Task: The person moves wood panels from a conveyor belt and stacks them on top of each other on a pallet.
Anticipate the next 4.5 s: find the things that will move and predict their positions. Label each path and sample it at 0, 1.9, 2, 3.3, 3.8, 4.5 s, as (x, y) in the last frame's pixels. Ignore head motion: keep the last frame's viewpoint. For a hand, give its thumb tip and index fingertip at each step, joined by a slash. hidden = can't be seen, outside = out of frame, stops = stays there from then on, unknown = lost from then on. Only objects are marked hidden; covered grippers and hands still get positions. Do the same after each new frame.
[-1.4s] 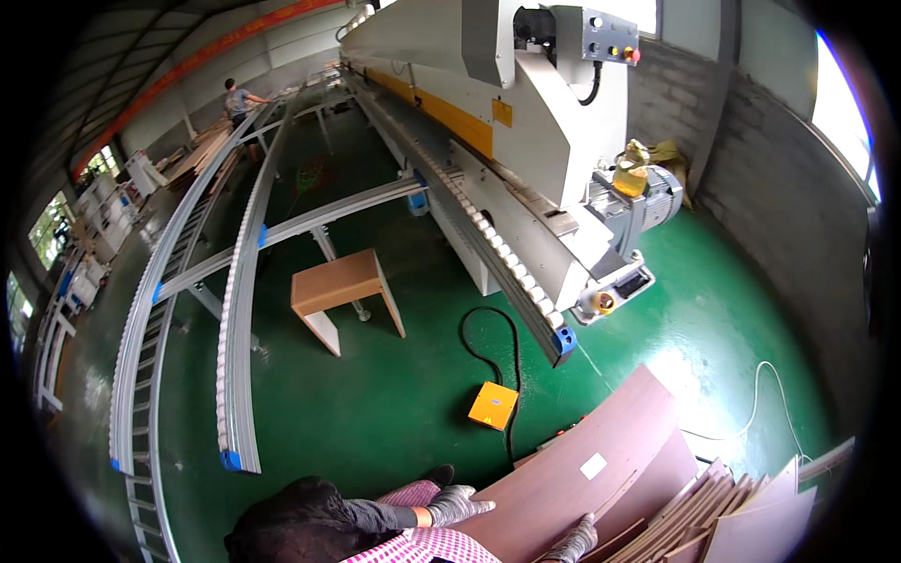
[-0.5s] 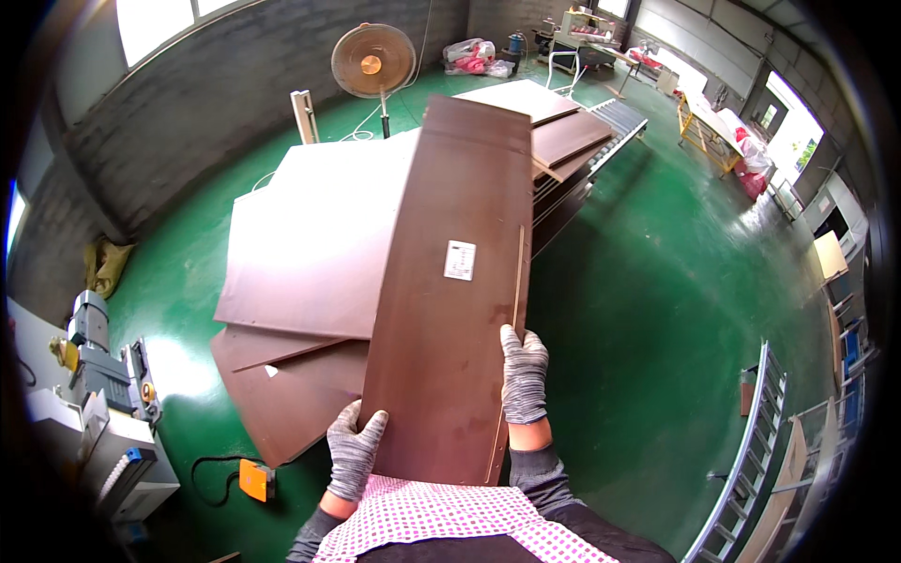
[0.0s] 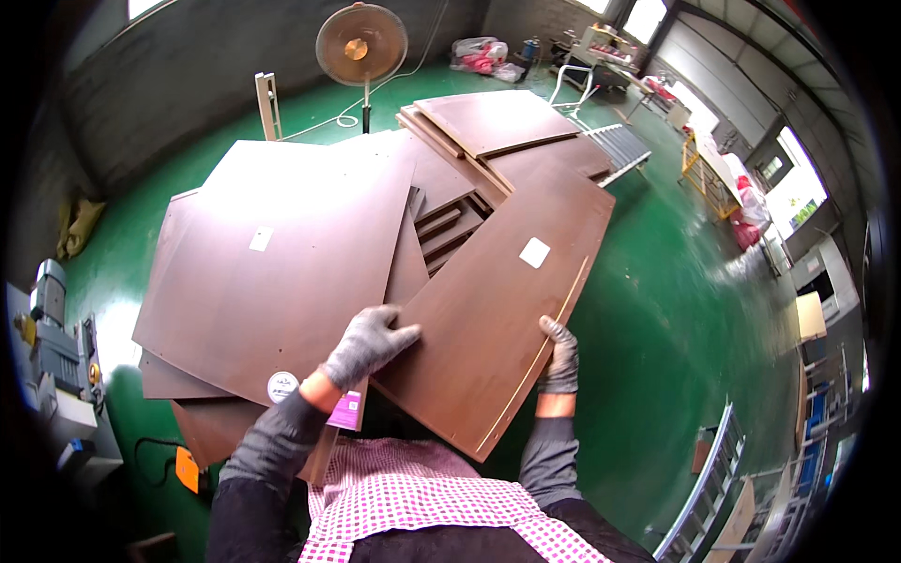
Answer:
narrow brown wood panel: (500, 303) (553, 149) stops
wood panel with purple sticker: (279, 265) (242, 300) (239, 302) (209, 254) (171, 263) (134, 349)
left hand: (419, 331)/(403, 320) (211, 397)/(184, 389) (198, 393)/(172, 384) (142, 337)/(143, 347) (133, 373)/(136, 384) (151, 486)/(164, 493)
right hand: (544, 320)/(542, 310) (384, 286)/(414, 272) (381, 290)/(411, 279) (382, 322)/(396, 325) (384, 313)/(386, 328) (231, 331)/(241, 336)

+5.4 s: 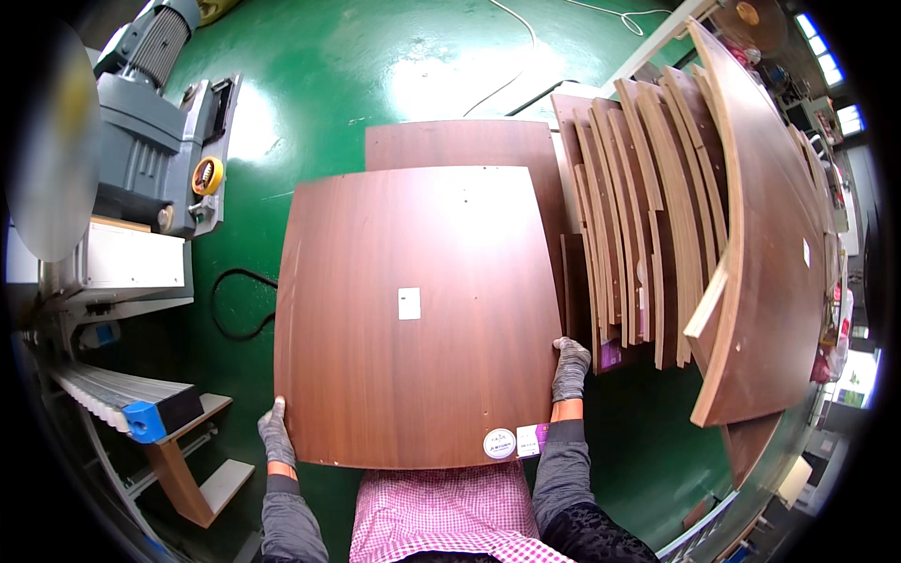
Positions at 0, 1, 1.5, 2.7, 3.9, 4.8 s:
wood panel with purple sticker: (417, 312) (442, 247) (437, 245) (362, 175) stops
large brown wood panel: (767, 253) (767, 253) (767, 253) (784, 278) (690, 315) (605, 395)
left hand: (279, 399)/(282, 421) (348, 337)/(343, 347) (345, 323)/(336, 327) (711, 204)/(687, 205) (587, 408)/(577, 365) (287, 410)/(303, 422)
right hand: (558, 339)/(554, 340) (495, 348)/(509, 313) (497, 341)/(505, 305) (725, 490)/(719, 486) (701, 485)/(688, 479) (746, 453)/(720, 459)

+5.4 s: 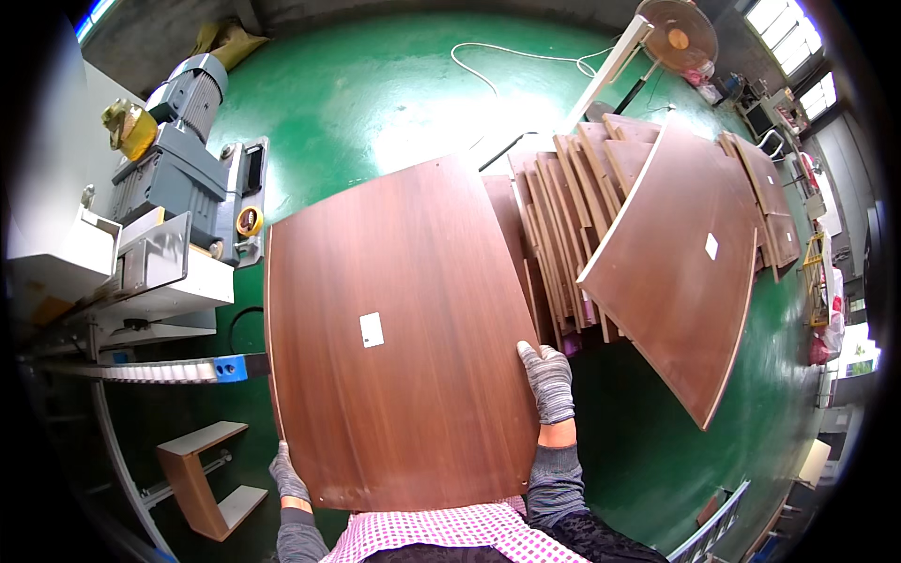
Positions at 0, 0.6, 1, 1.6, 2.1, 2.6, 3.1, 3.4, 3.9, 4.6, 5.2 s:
large brown wood panel: (397, 338) (419, 293) (426, 281) (434, 271) (434, 271) (434, 271) (434, 271) hidden hidden hidden hidden
large brown wood panel: (683, 260) (683, 260) (683, 260) (683, 260) (676, 249) (593, 262) (500, 286) (445, 322) (435, 289) (442, 279) (442, 279)
left hand: (283, 440)/(291, 443) (318, 380)/(327, 389) (345, 370)/(348, 373) (474, 302)/(478, 301) (597, 269)/(592, 268) (509, 340)/(490, 342) (376, 416)/(380, 424) (328, 432)/(325, 450) (341, 374)/(339, 390) (406, 397)/(389, 395) (410, 450)/(394, 454)
right hand: (523, 346)/(531, 352) (525, 307)/(527, 323) (524, 299)/(539, 304) (639, 443)/(630, 451) (703, 305)/(687, 307) (629, 295)/(619, 285) (651, 342)/(639, 350) (578, 347)/(577, 364) (535, 311)/(535, 326) (516, 402)/(530, 402) (558, 332)/(555, 312)

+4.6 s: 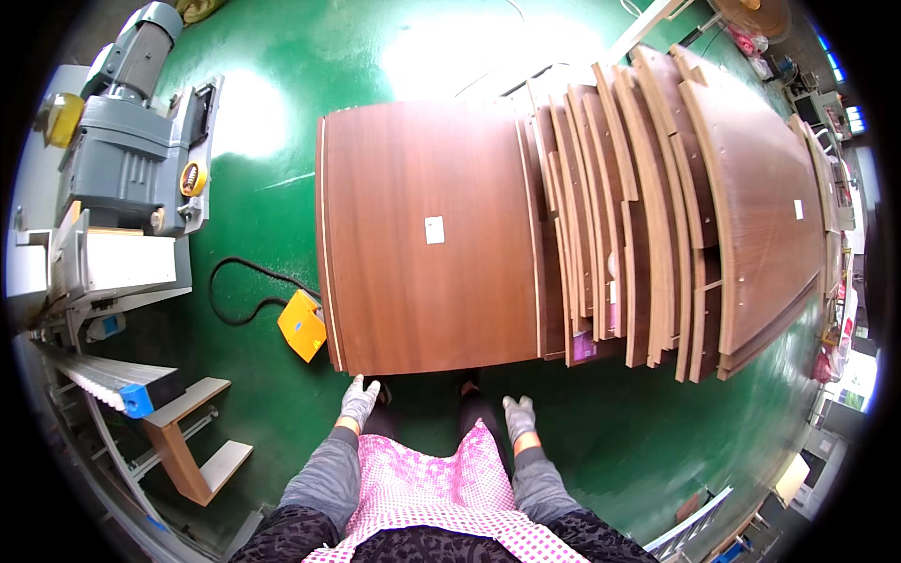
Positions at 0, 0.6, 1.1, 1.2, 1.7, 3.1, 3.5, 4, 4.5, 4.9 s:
left hand: (375, 384)/(359, 377) (372, 450)/(358, 447) (394, 485)/(384, 478) (420, 499)/(406, 493) (468, 516)/(443, 512) (658, 470)/(635, 470) (640, 499)/(609, 512) (618, 503)/(586, 512) (571, 524)/(536, 529) (540, 513)/(521, 501)
right hand: (506, 398)/(523, 396) (560, 360)/(562, 324) (779, 321)/(804, 294) (801, 339)/(829, 313) unknown

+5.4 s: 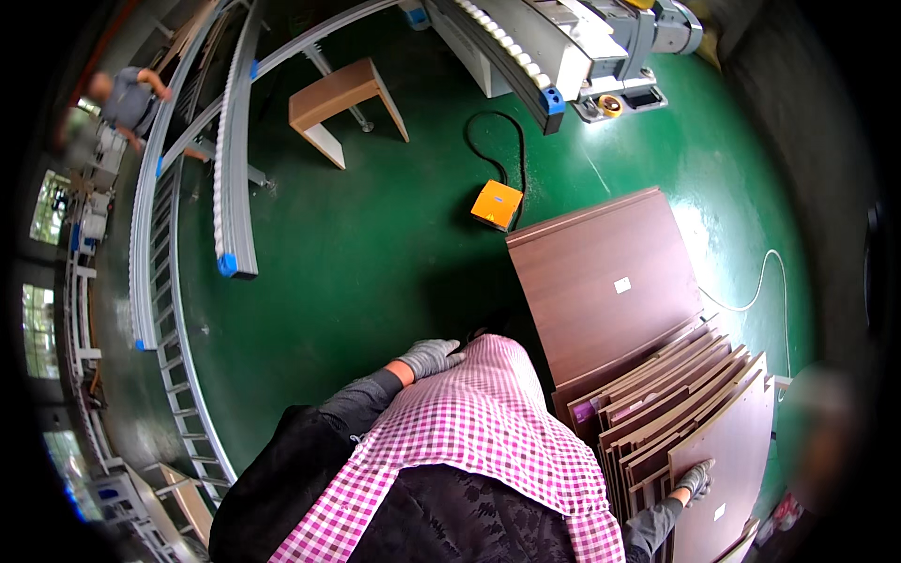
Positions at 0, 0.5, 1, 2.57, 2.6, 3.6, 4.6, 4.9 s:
left hand: (464, 355)/(456, 342) (478, 298)/(468, 294) (481, 270)/(478, 273) (665, 487)/(697, 482) (656, 487)/(689, 484) (682, 518)/(699, 510) outside outside
right hand: (711, 462)/(708, 484) (703, 476)/(701, 487) (709, 456)/(710, 469) (603, 514)/(604, 507) (581, 524)/(579, 517) outside outside outside

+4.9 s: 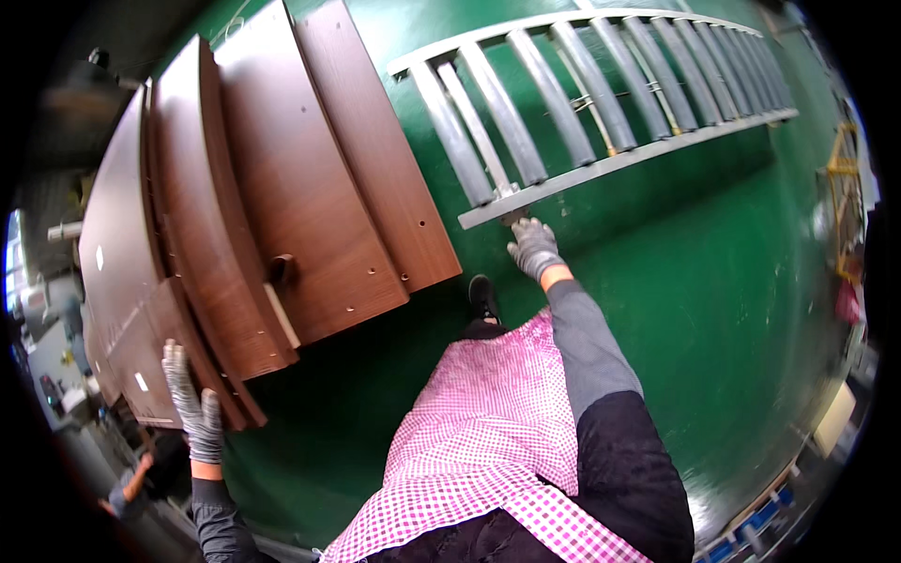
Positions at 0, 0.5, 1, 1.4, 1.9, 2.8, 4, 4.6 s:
narrow brown wood panel: (152, 363) hidden hidden hidden hidden hidden (199, 126) (229, 197)
stack of brown wood panels: (239, 211) (239, 211) (239, 211) (283, 302) (285, 283) (306, 229) (378, 107) (394, 93)
left hand: (214, 383)/(181, 346) (375, 289)/(315, 272) (308, 341)/(308, 343) (283, 351)/(291, 341) (291, 353)/(293, 346) (321, 313)/(330, 306) (574, 184)/(556, 184) (334, 426)/(342, 363)
right hand: (511, 247)/(518, 227) (505, 220)/(508, 194) (476, 196)/(474, 183) (391, 214)/(404, 215) (387, 215)/(398, 209) (423, 199)/(426, 200) (616, 26)/(634, 21) (677, 11)/(686, 35)

